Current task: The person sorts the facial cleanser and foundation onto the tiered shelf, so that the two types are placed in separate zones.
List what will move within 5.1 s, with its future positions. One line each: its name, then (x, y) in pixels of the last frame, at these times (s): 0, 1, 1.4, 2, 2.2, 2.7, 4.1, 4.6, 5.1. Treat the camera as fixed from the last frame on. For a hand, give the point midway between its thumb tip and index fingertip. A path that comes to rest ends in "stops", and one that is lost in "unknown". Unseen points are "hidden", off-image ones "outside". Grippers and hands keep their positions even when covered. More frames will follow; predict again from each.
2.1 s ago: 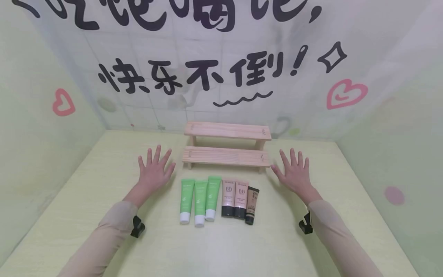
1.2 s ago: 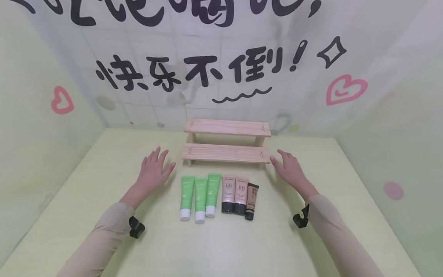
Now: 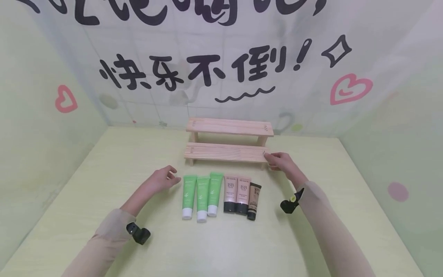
green facial cleanser tube: (188, 196) (190, 197) (191, 196) (189, 197) (188, 195) (199, 180) (229, 142) (237, 125) (245, 111)
left hand: (177, 176) (186, 190) (191, 197) (188, 197) (188, 194) (198, 179) (228, 140) (237, 122) (246, 109)

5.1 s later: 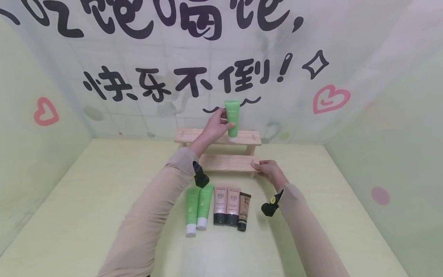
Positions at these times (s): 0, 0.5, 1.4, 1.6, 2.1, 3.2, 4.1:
green facial cleanser tube: (233, 120) (246, 119) stops
left hand: (233, 118) (247, 117) (247, 120) (240, 121) (215, 155) (191, 198) (195, 212)

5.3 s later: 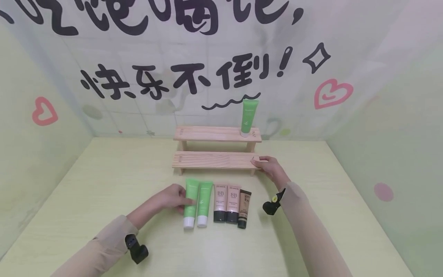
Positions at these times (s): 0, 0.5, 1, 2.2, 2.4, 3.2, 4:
green facial cleanser tube: (190, 203) (198, 184) (211, 165) (225, 129) (226, 122) (221, 117) (220, 117)
left hand: (191, 204) (200, 185) (212, 169) (225, 129) (227, 123) (222, 115) (221, 115)

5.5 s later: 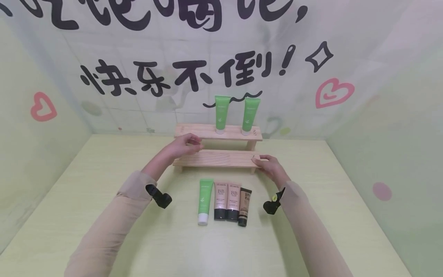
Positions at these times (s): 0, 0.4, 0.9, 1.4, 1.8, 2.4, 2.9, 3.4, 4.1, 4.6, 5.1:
green facial cleanser tube: (205, 201) (205, 201) (205, 201) (205, 201) (205, 201) (208, 201) (207, 201) (206, 197) (205, 189) (202, 179) (199, 167)
left hand: (202, 144) (198, 160) (197, 178) (200, 191) (203, 194) (209, 204) (207, 202) (207, 199) (204, 191) (202, 181) (198, 170)

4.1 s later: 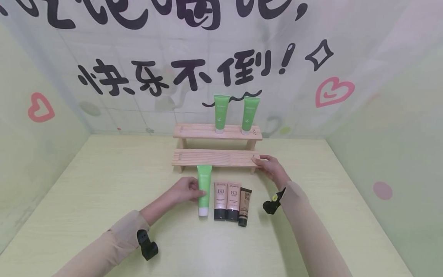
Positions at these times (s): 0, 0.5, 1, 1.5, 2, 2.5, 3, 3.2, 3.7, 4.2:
green facial cleanser tube: (204, 189) (201, 179) (198, 167) (195, 159) (192, 148) (189, 133) (190, 119) (190, 115) stops
left hand: (203, 191) (201, 181) (198, 170) (195, 161) (192, 150) (189, 134) (190, 121) (189, 116) (188, 112) (187, 113)

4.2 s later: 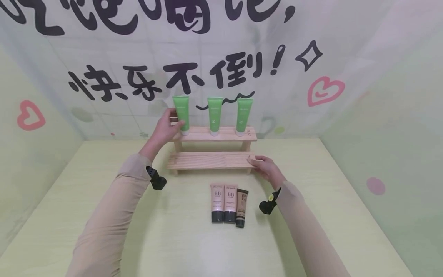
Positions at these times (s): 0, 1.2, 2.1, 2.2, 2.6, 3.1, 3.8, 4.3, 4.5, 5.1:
pink BB cream tube with black cap: (217, 204) (217, 204) (217, 204) (217, 203) (217, 204) (219, 203) (218, 193) (227, 173) (231, 163) (240, 149)
left hand: (181, 116) (194, 163) (214, 190) (215, 191) (216, 194) (221, 206) (218, 197) (228, 175) (233, 164) (242, 151)

